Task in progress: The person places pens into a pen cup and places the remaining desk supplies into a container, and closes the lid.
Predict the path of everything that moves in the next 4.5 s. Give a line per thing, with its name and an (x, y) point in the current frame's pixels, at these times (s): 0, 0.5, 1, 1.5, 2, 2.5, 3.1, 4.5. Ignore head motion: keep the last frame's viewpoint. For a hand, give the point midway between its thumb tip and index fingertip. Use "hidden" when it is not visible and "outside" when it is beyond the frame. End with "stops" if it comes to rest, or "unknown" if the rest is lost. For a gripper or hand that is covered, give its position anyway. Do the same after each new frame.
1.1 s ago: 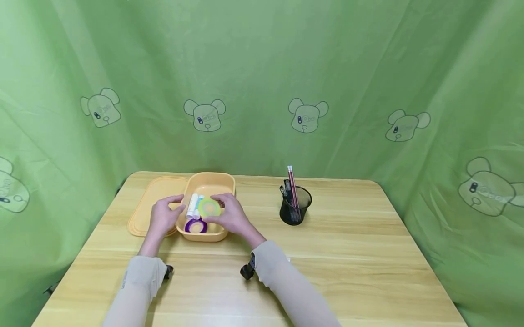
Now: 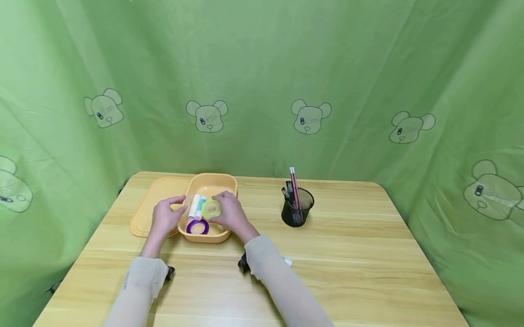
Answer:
teal and white glue stick: (287, 262) (287, 262) (287, 262) (287, 262) (287, 262) (287, 262) (287, 262) (276, 246)
right hand: (225, 208) (225, 210) (226, 209) (226, 207) (233, 204) (257, 210) (286, 241) (287, 246)

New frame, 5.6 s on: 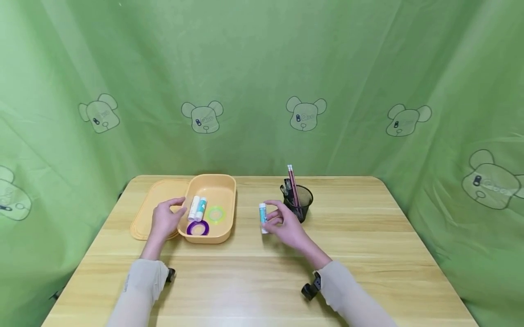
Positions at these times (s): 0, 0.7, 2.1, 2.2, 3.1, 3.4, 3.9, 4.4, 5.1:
teal and white glue stick: (263, 218) (245, 206) (206, 193) (206, 193) (211, 197) (210, 198) stops
right hand: (277, 213) (259, 201) (222, 188) (221, 188) (226, 192) (227, 195) (227, 197) (225, 197) (224, 189)

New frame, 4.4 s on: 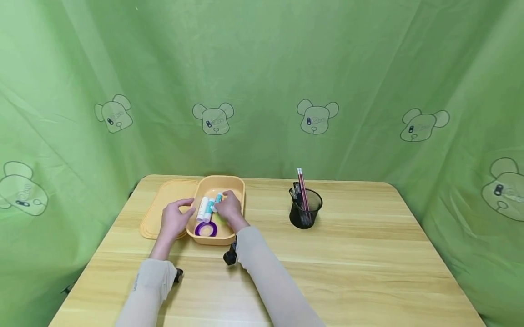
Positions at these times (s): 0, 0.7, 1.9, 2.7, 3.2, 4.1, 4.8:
left hand: (208, 203) (209, 203) (208, 203) (208, 202) (184, 198) (164, 210) (160, 207)
right hand: (234, 198) (232, 191) (257, 196) stops

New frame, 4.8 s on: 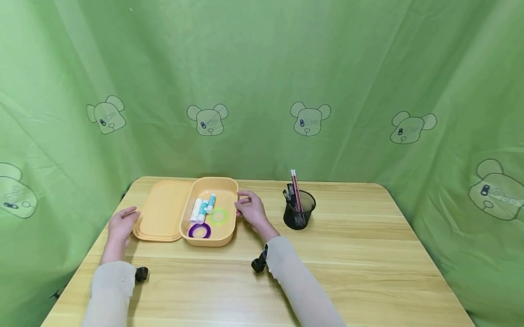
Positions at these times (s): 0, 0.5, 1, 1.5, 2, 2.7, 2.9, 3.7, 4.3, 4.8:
orange container lid: (163, 210) (163, 208) (162, 208) (161, 207) (160, 207) (158, 202) (158, 200) (158, 197) (164, 195) (168, 193)

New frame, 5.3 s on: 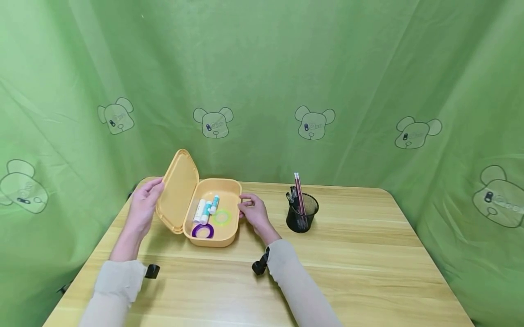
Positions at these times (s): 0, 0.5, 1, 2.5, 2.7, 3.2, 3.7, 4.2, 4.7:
orange container lid: (178, 192) (184, 191) (190, 191) (200, 207) (201, 207) (204, 209) stops
left hand: (178, 181) (192, 181) (205, 184) (241, 208) (241, 208) (244, 209) (199, 193) (198, 205) (198, 204)

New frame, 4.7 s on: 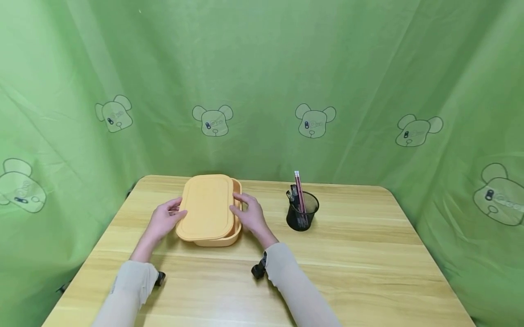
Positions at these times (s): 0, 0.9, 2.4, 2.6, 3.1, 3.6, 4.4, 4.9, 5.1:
left hand: (198, 203) (206, 201) stops

